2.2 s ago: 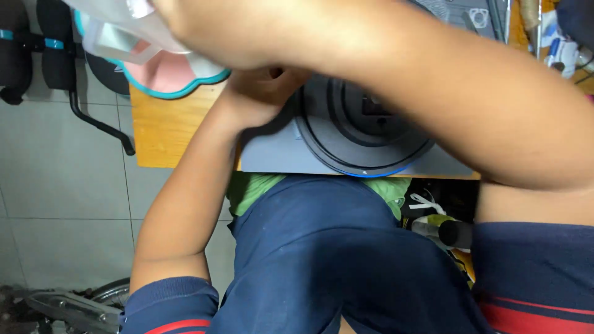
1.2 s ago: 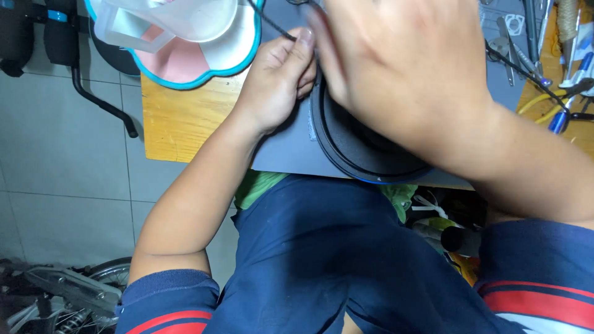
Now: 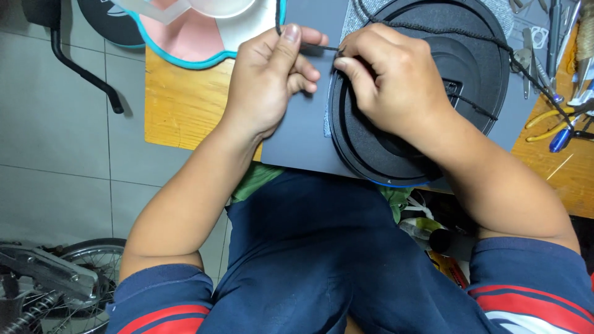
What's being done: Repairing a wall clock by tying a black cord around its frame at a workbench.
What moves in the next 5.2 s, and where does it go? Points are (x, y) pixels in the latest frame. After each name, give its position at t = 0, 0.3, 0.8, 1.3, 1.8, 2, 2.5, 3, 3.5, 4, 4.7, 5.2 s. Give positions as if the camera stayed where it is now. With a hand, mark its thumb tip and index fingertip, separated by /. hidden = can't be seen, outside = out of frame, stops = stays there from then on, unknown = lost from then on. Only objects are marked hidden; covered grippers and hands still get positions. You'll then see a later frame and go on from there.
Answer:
black braided cord: (368, 20) (334, 55) (330, 51) (334, 46) (333, 47) (334, 47) (343, 60) (332, 49) (333, 53) (323, 50) (339, 60) (336, 67)
left hand: (295, 31)/(320, 41) (311, 51)/(327, 58) (339, 69)/(311, 79) (340, 64)/(331, 57) (335, 61)/(331, 62) (336, 61)/(331, 61) (335, 62)/(332, 62) (334, 61)/(329, 61) (327, 58)/(322, 58) (308, 70)/(315, 73) (310, 68)/(317, 84) (314, 72)/(317, 80)
right hand: (340, 57)/(346, 61) (338, 56)/(340, 59) (340, 54)/(339, 57) (352, 52)/(370, 24) (347, 60)/(349, 54) (349, 55)/(352, 55) (351, 82)/(357, 65) (349, 60)/(365, 63) (348, 50)/(370, 53) (326, 35)/(347, 37) (363, 39)/(377, 45) (351, 67)/(378, 87)

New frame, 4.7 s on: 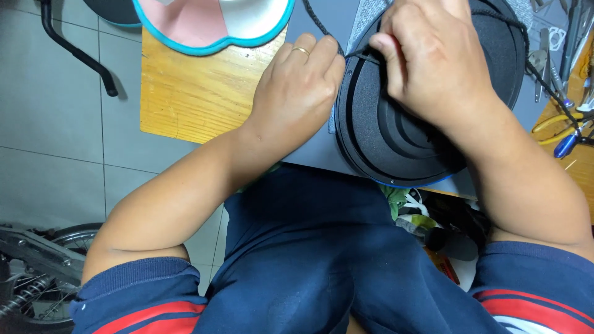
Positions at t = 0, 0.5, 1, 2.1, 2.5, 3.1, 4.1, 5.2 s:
black braided cord: (351, 54) (347, 61) (350, 61) (371, 63) (360, 66) (355, 65) (370, 80) (376, 81)
left hand: (319, 61)/(326, 79) (323, 65)/(326, 74) (316, 67)/(329, 75) (343, 98)/(371, 73) (337, 67)/(334, 73) (320, 71)/(333, 64) (361, 88)/(338, 93) (360, 85)/(337, 93)
right hand: (378, 32)/(392, 40) (364, 63)/(391, 85) (362, 66)/(386, 75) (377, 69)/(384, 75) (372, 75)/(385, 75) (375, 77)/(400, 74) (380, 90)/(408, 89) (399, 83)/(423, 88)

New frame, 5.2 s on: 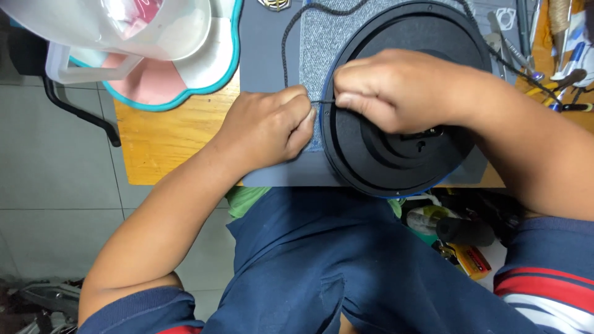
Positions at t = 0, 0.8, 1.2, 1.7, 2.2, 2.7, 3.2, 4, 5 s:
round black wall clock with blue rim: (408, 100) (404, 98) (401, 101) (403, 100) (402, 99) (400, 98) (399, 98) (403, 104) (506, 116)
black braided cord: (321, 101) (323, 95) (331, 95) (337, 96) (334, 104) (335, 113) (333, 98) (320, 123) outside
left hand: (309, 107)/(290, 118) (316, 112)/(293, 119) (328, 106)/(308, 89) (329, 96)/(311, 102) (322, 104)/(308, 116) (320, 116)/(308, 132) (319, 96)/(309, 108) (317, 120)/(304, 107) outside/(538, 165)
right hand: (341, 100)/(365, 100) (336, 83)/(348, 97) (342, 79)/(361, 87) (339, 66)/(348, 75) (309, 52)/(334, 56) (306, 49)/(334, 55) unknown

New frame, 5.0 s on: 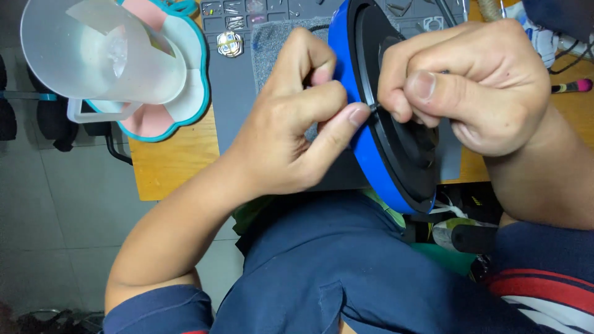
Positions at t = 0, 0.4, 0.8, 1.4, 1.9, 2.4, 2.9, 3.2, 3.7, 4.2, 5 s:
round black wall clock with blue rim: (385, 107) (435, 93) (464, 82) (491, 77) (457, 90) (449, 96) (480, 107) (500, 108) (513, 115) (510, 114) (527, 112)
black braided cord: (375, 108) (426, 99) (456, 88) (488, 75) (511, 10) (479, 56) (565, 68) (584, 64) outside (570, 83) (577, 111)
left hand: (360, 107)/(322, 125) (398, 89)/(354, 138) (424, 68)/(382, 126) (489, 42)/(429, 103) outside/(437, 8) outside/(423, 60) outside/(528, 112) outside/(525, 121) (560, 127)/(489, 123) (591, 89)/(475, 112) (591, 113)/(482, 160)
right hand: (407, 81)/(442, 125) (483, 61)/(493, 118) (530, 46)/(531, 106) outside/(574, 122) outside outside/(559, 108) outside/(561, 120) outside/(561, 108) outside/(564, 102) outside outside

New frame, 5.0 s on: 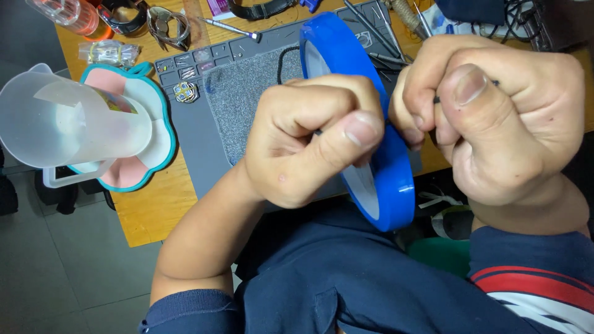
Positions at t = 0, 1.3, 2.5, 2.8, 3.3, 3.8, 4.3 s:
round black wall clock with blue rim: (358, 121) (377, 127) (365, 133) (363, 131) (358, 129) (358, 136) (365, 138)
black braided cord: (390, 113) (433, 115) (292, 85) (433, 121) (409, 120) (414, 125) (456, 137)
left hand: (371, 119)/(343, 162) (424, 121)/(350, 151) (451, 160)/(414, 154) (434, 129)/(397, 146) (426, 118)/(374, 149) (430, 137)/(367, 168) (450, 184)/(390, 186)
right hand: (457, 73)/(454, 146) (500, 79)/(487, 149) (477, 152)/(463, 162) (477, 130)/(447, 81) (399, 103)/(400, 85) (397, 104)/(396, 123) (412, 144)/(414, 133)

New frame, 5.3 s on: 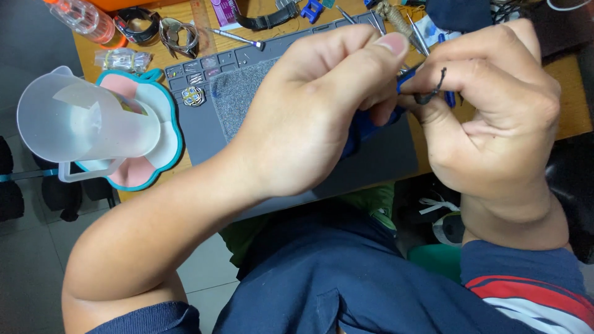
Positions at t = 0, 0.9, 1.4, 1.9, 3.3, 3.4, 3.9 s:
round black wall clock with blue rim: (367, 121) (350, 113) (345, 120) (343, 118) (354, 106) (356, 106) (328, 144)
black braided cord: (420, 95) (320, 123) (205, 119) (186, 77) (201, 120) (191, 130) (201, 133)
left hand: (399, 40)/(369, 100) (272, 151)/(251, 205) (21, 160)/(57, 191) unknown
right hand: (413, 76)/(413, 92) (375, 79)/(391, 85) (372, 95)/(385, 100) (370, 102)/(384, 106) (369, 100)/(381, 106) (368, 102)/(386, 104) (356, 110)/(368, 126)

